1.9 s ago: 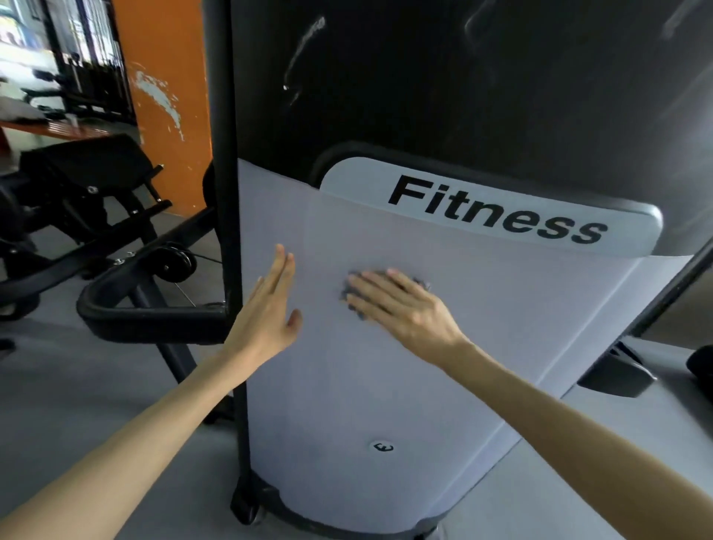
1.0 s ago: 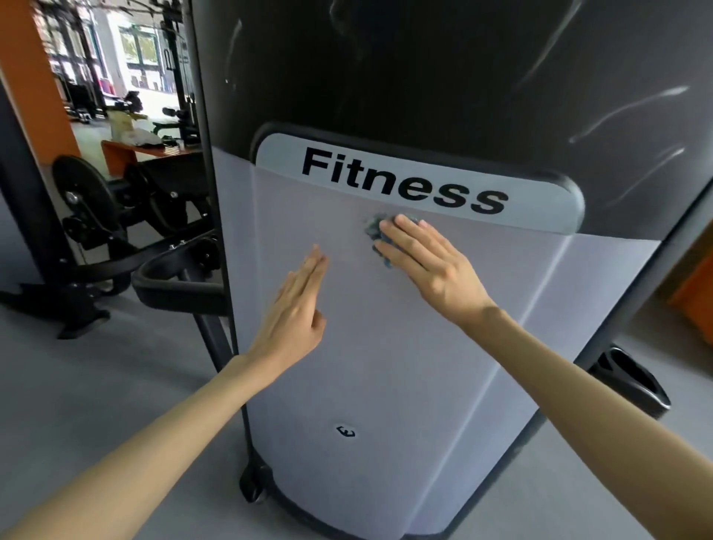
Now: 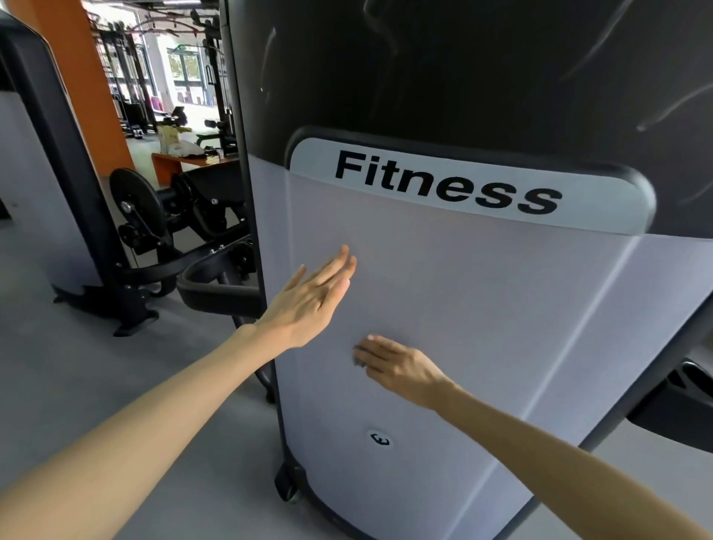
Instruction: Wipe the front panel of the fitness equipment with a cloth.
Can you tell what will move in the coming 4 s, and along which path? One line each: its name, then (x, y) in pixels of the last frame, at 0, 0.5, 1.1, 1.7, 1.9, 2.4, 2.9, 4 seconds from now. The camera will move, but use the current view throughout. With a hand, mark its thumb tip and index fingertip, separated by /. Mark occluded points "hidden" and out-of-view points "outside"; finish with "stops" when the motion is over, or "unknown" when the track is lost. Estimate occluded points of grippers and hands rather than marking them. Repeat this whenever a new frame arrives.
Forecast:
small blue-gray cloth: (368, 354) (404, 379) (447, 401) (552, 382) (558, 401) (598, 400) (647, 314) (562, 347)
left hand: (345, 280)/(354, 255) (367, 292)/(364, 254) (418, 306)/(416, 260) (428, 316)/(413, 263) (426, 317)/(411, 263) (430, 318)/(409, 264) (430, 316)/(411, 264) (436, 345)/(445, 297)
right hand: (374, 356)/(382, 364) (416, 386)/(413, 384) (464, 408)/(450, 402) (532, 376)/(557, 367) (546, 381)/(563, 383) (587, 389)/(607, 386) (623, 314)/(656, 301) (543, 355)/(570, 329)

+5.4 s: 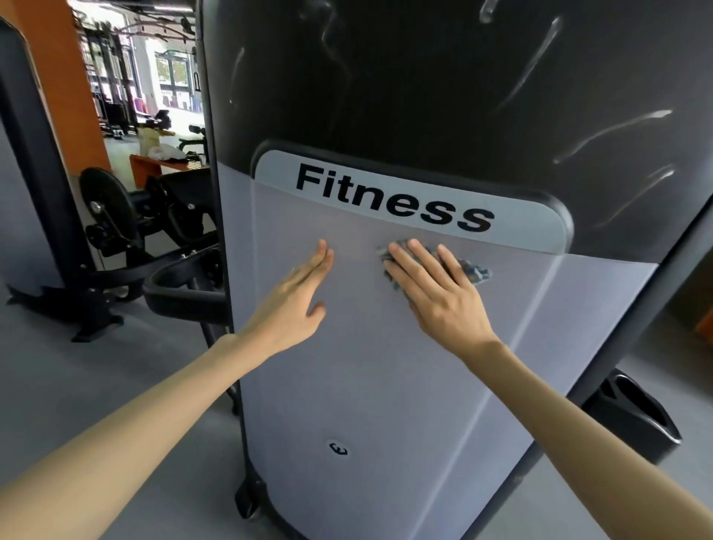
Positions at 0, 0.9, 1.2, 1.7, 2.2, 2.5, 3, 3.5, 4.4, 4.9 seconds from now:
small blue-gray cloth: (429, 267) (260, 204) (247, 247) (253, 335) (260, 361) (250, 327) (252, 317) (247, 347) (266, 419) (271, 427)
left hand: (322, 302)/(330, 247) (207, 280)/(208, 240) (210, 309)/(202, 266) (243, 376)/(224, 329) (257, 387)/(230, 350) (258, 393)/(229, 352) (258, 392)/(230, 351) (229, 383)/(233, 360) (229, 377)/(237, 359) (241, 399)/(247, 377)
right hand: (420, 275)/(397, 248) (258, 214)/(233, 184) (247, 258)/(226, 231) (251, 341)/(237, 322) (258, 369)/(249, 364) (248, 335)/(240, 322) (254, 326)/(241, 314) (251, 360)/(238, 343) (261, 433)/(258, 421) (267, 435)/(264, 422)

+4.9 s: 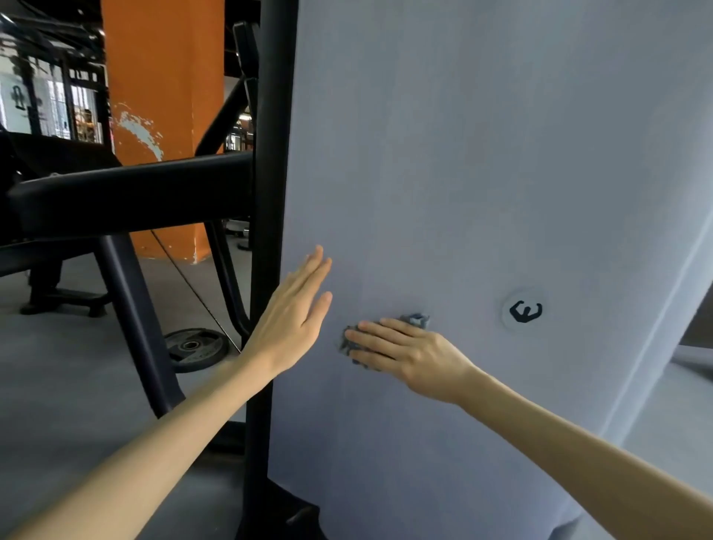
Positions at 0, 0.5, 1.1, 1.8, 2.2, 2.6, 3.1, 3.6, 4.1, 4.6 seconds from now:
small blue-gray cloth: (382, 336) (465, 282) (441, 183) (664, 260) (461, 370) (571, 276) (666, 307) (640, 371) (614, 383) (517, 345)
left hand: (329, 289)/(328, 253) (374, 295)/(372, 247) (370, 292)/(376, 246) (404, 311)/(402, 248) (403, 305)/(402, 248) (433, 306)/(434, 244) (481, 321)/(462, 253) (483, 323)/(466, 254) (485, 324)/(465, 255) (460, 332)/(458, 268)
right hand: (386, 345)/(356, 342) (468, 291)/(436, 274) (435, 194)/(415, 174) (644, 270)/(669, 241) (460, 379)/(438, 375) (545, 283)/(569, 250) (656, 302)/(676, 291) (635, 361)/(649, 358) (605, 374)/(623, 368) (509, 353)/(494, 331)

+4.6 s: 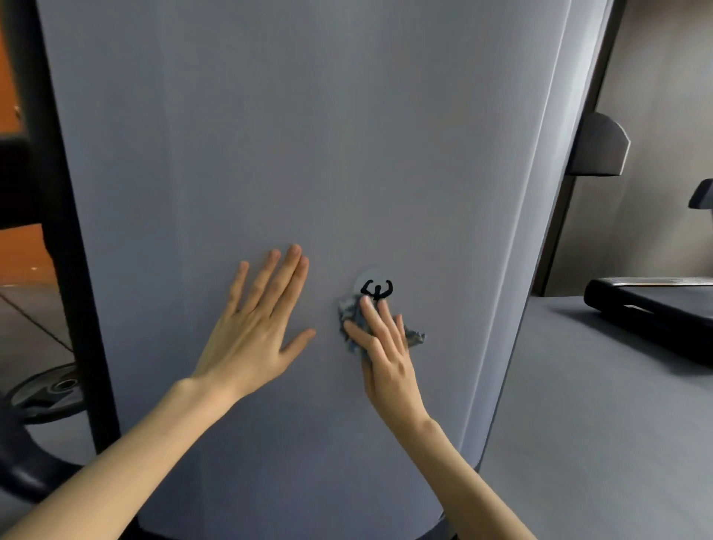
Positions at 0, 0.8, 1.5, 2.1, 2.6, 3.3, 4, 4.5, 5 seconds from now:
small blue-gray cloth: (373, 326) (324, 252) (227, 352) (213, 415) (141, 372) (157, 464) (199, 444) (219, 438) (195, 481)
left hand: (311, 323)/(298, 254) (281, 363)/(236, 282) (206, 390)/(166, 332) (193, 462)/(132, 434) (150, 476)/(108, 452) (103, 500)/(105, 469) (93, 479)/(107, 447) (122, 482)/(117, 450) (131, 483)/(121, 454)
right hand: (367, 336)/(350, 316) (320, 269)/(299, 240) (221, 360)/(195, 345) (227, 418)/(173, 407) (136, 400)/(117, 381) (162, 487)/(132, 471) (202, 460)/(164, 453) (223, 445)/(193, 433) (197, 495)/(154, 488)

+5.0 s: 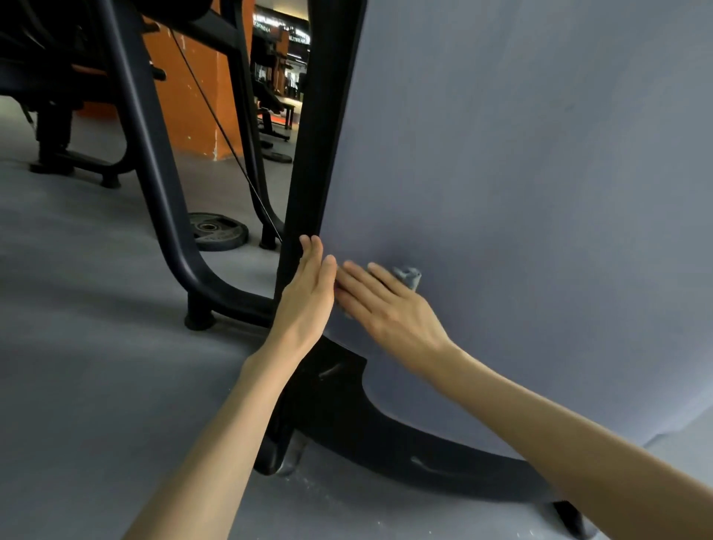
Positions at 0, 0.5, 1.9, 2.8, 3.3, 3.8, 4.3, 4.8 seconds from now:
small blue-gray cloth: (381, 286) (460, 220) (476, 391) (640, 416) (687, 412) (671, 426) (622, 453) (636, 415)
left hand: (329, 253)/(314, 231) (361, 227)/(345, 201) (444, 293)/(419, 244) (473, 338)/(445, 280) (473, 344)/(442, 285) (479, 348)/(444, 285) (475, 352)/(445, 284) (465, 354)/(445, 285)
right hand: (379, 303)/(342, 275) (460, 228)/(423, 204) (471, 403)/(439, 389) (615, 405)/(649, 397) (671, 408)/(695, 404) (651, 424)/(667, 416) (609, 453)/(617, 444) (610, 421)/(643, 392)

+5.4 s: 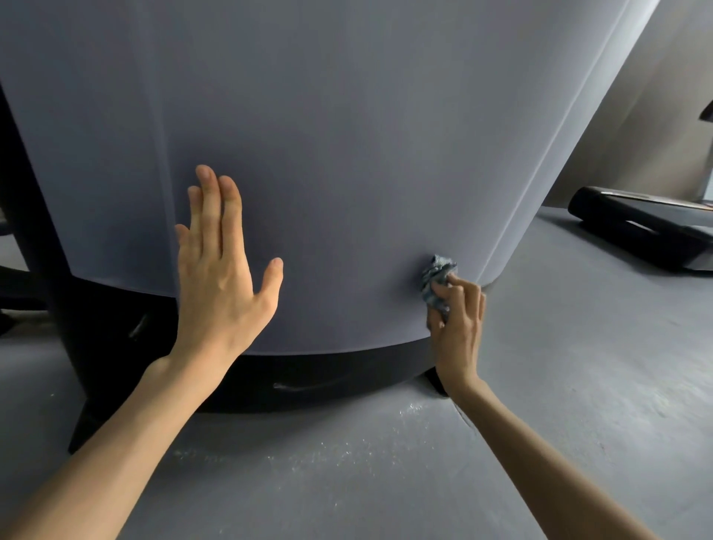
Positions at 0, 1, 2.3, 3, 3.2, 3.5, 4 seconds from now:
small blue-gray cloth: (439, 283) (407, 273) (339, 522) (333, 511) (335, 507) (343, 506) (413, 415)
left hand: (275, 256)/(218, 177) (274, 253)/(220, 178) (289, 390)/(283, 328) (291, 521)/(309, 473) (302, 506)/(316, 467) (336, 465)/(343, 427) (393, 388)/(382, 376)
right hand: (437, 303)/(435, 287) (403, 292)/(394, 283) (351, 446)/(342, 450) (323, 516)/(335, 475) (339, 509)/(341, 487) (360, 463)/(368, 450) (418, 380)/(421, 364)

